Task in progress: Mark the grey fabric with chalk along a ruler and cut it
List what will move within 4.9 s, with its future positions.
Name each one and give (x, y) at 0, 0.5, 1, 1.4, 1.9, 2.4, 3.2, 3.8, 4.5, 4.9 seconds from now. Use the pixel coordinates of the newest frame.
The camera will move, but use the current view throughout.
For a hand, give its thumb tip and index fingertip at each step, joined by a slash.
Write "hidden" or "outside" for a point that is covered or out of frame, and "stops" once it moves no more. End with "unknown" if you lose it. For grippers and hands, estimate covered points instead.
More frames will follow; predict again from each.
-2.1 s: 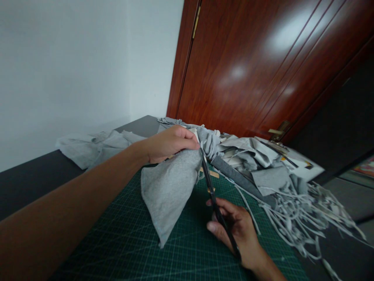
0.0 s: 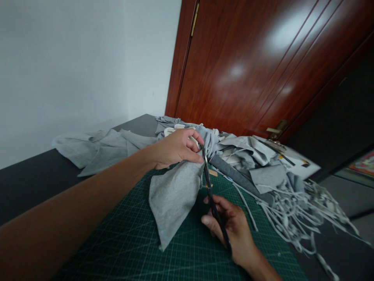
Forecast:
black scissors: (210, 194) (211, 193) (212, 194) (212, 192) (231, 182) (227, 179) (217, 146) (231, 142) stops
grey fabric piece: (174, 196) (175, 196) (176, 202) (176, 202) (203, 161) (205, 186) (201, 186) (211, 180) (214, 181) (214, 183)
left hand: (205, 163)/(203, 146) (206, 164)/(205, 146) (207, 175)/(207, 153) (206, 168)/(207, 154) (194, 143)/(187, 135) (210, 169)/(204, 163) (212, 160)/(203, 154) (211, 177)/(200, 162) (215, 185)/(213, 181) (215, 197)/(208, 189)
right hand: (197, 221)/(201, 209) (198, 221)/(202, 208) (198, 220)/(203, 208) (199, 213)/(204, 204) (220, 188)/(218, 186) (215, 186)/(216, 185) (204, 167)/(210, 156) (218, 156)/(224, 148) stops

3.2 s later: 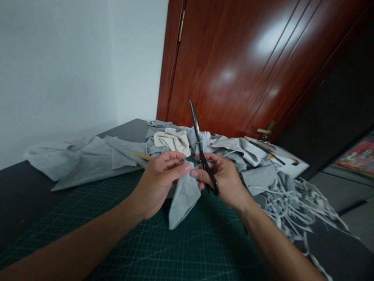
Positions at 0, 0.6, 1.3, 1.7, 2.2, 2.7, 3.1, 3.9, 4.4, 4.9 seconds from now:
black scissors: (202, 151) (217, 146) (217, 147) (216, 148) (215, 151) (222, 176) (209, 225) (199, 218) (199, 217) (196, 215)
grey fabric piece: (185, 196) (198, 187) (202, 188) (202, 191) (203, 191) (195, 178) (190, 164) (179, 149) (181, 149) (182, 155)
left hand: (196, 167)/(188, 161) (197, 184)/(188, 168) (202, 193)/(201, 188) (202, 206)/(196, 198) (203, 206)/(199, 196) (192, 176)/(189, 167) (187, 167)/(183, 149) (183, 164)/(180, 141) (185, 169)/(182, 145) (182, 164)/(183, 141)
right hand: (187, 175)/(196, 162) (204, 162)/(212, 153) (205, 164)/(212, 154) (205, 165)/(212, 155) (203, 164)/(211, 157) (220, 195)/(217, 190) outside/(200, 247) (197, 279)/(192, 240) (193, 268)/(190, 235) (183, 275)/(184, 232)

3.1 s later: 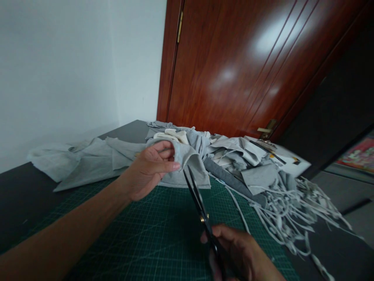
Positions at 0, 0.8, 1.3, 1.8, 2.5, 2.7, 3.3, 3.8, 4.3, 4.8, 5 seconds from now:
black scissors: (206, 224) (196, 217) (197, 216) (194, 214) (186, 195) (186, 194) (189, 197) (189, 199) stops
grey fabric piece: (187, 164) (177, 149) (178, 149) (179, 155) (172, 146) (175, 146) (183, 155) stops
left hand: (184, 167)/(181, 149) (180, 164)/(177, 141) (183, 169)/(179, 145) (180, 164)/(181, 141) (171, 158)/(173, 138) (178, 164)/(181, 143) (182, 174)/(186, 149) stops
right hand: outside/(199, 246) (194, 277)/(190, 239) (190, 266)/(188, 234) (181, 273)/(182, 231) (179, 238)/(178, 208) (180, 238)/(180, 209) (194, 232)/(183, 212) (190, 230)/(181, 212) (184, 233)/(180, 215) (178, 238)/(181, 217) (176, 239)/(180, 217)

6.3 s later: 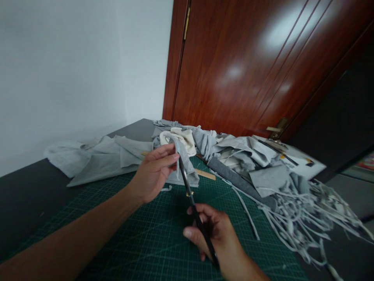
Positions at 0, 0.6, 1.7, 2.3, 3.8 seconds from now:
grey fabric piece: (185, 162) (185, 162) (194, 165) stops
left hand: (183, 155)/(184, 150) (183, 159)/(181, 143) (197, 176)/(190, 150) stops
right hand: (178, 238)/(184, 218) (180, 236)/(185, 217) (198, 232)/(189, 213) (196, 229)/(190, 214) (185, 228)/(188, 216)

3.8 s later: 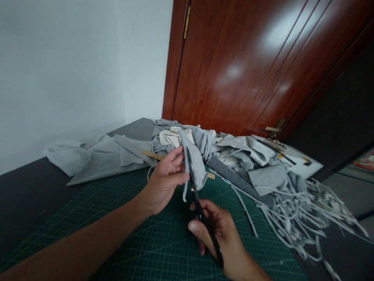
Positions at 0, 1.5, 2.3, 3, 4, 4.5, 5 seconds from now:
grey fabric piece: (195, 162) (194, 162) (196, 164) (195, 166) (188, 171) (190, 172) (190, 174)
thin grey fabric strip: (186, 186) (183, 196) (183, 197) (186, 195) (180, 196) (183, 196) (185, 198)
left hand: (196, 176)/(191, 148) (197, 176)/(189, 145) (197, 176)/(192, 148) (194, 171)/(191, 150) (187, 159)/(181, 150) (191, 166)/(186, 147) (194, 168)/(194, 157)
right hand: (185, 225)/(188, 214) (201, 229)/(190, 213) (192, 221)/(190, 214) (183, 230)/(186, 217) (179, 233)/(184, 216) (189, 239)/(187, 214) (190, 236)/(187, 214)

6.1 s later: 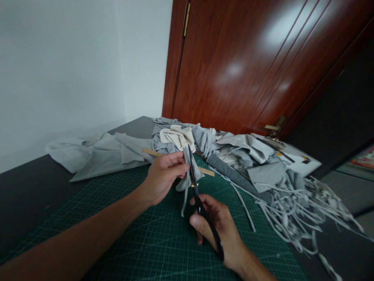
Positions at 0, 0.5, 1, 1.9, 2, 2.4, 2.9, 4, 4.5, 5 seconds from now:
black scissors: (196, 194) (196, 193) (198, 193) (198, 193) (198, 193) (198, 193) (197, 191) (221, 176) (278, 163) (255, 167)
grey fabric piece: (191, 173) (191, 176) (191, 176) (191, 177) (191, 177) (192, 177) (193, 176) (211, 190) (211, 190) (205, 183)
thin grey fabric strip: (186, 194) (187, 194) (189, 195) (189, 196) (189, 196) (190, 197) (190, 195) (197, 214) (248, 151) (232, 208)
left hand: (195, 166)/(196, 159) (196, 168)/(197, 162) (198, 172)/(195, 168) (198, 172)/(196, 163) (198, 173)/(197, 163) (198, 173)/(197, 164) (195, 173)/(196, 169) (184, 211)/(189, 213) (233, 168)/(231, 160) (201, 191)/(200, 192)
right hand: (185, 222)/(189, 210) (185, 220)/(188, 210) (195, 218)/(191, 209) (198, 211)/(191, 212) (197, 211)/(191, 212) (195, 212)/(190, 212) (190, 215)/(189, 210) (215, 183)/(212, 183) (270, 166)/(259, 171) (247, 169)/(240, 171)

